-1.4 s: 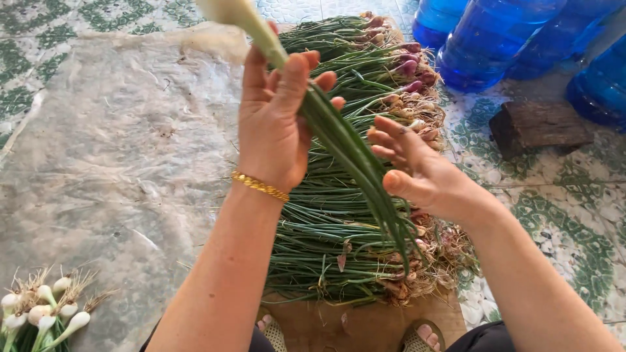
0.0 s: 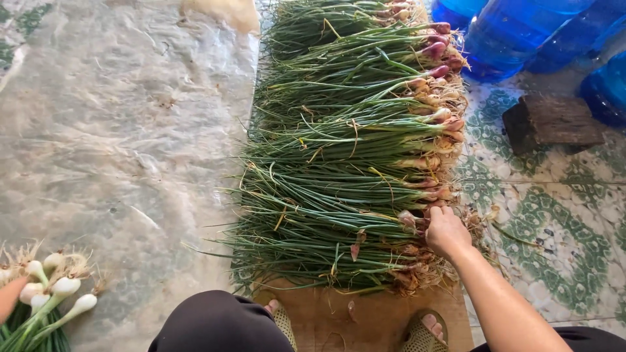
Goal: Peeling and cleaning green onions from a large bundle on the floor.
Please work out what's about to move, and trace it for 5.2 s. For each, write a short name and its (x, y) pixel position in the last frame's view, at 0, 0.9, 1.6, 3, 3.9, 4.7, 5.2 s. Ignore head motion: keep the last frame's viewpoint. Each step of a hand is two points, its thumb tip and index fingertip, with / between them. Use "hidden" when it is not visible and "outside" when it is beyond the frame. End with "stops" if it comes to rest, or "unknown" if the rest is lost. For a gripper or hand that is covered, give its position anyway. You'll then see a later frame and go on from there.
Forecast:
green onion with pinkish neck: hidden (432, 161) (428, 188) (388, 151) (398, 170) (391, 163) (400, 174)
left hand: (37, 265)/(11, 239) (419, 186)/(422, 151) (422, 196)/(420, 191) (394, 142)/(386, 142) (395, 155)/(414, 152) (384, 148)/(399, 142) (397, 157)/(409, 151)
right hand: (431, 224)/(430, 216) (506, 178)/(491, 165) (537, 131)/(529, 121) (484, 231)/(487, 237) (406, 185)/(406, 176) (458, 171)/(453, 167) (404, 187)/(406, 181)

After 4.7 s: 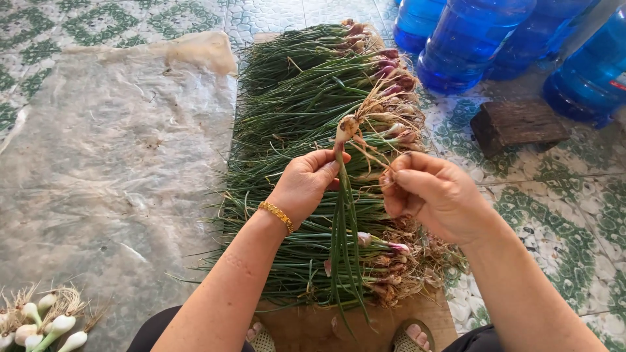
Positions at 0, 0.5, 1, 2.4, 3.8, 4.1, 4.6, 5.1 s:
green onion with pinkish neck: (343, 176) (352, 185) (348, 190) (350, 200) (359, 208) (356, 208) (352, 210) (348, 204)
left hand: (336, 163)/(349, 156) (347, 170)/(358, 163) (353, 178)/(355, 165) (351, 203)/(355, 173) (360, 214)/(365, 177) (362, 212)/(365, 180) (359, 218)/(369, 195) (356, 210)/(365, 189)
right hand: (395, 177)/(391, 173) (355, 196)/(359, 191) (412, 172)/(409, 165) (401, 177)/(392, 170) (387, 162)/(383, 157) (425, 141)/(420, 144) (383, 183)/(380, 183) (440, 142)/(437, 139)

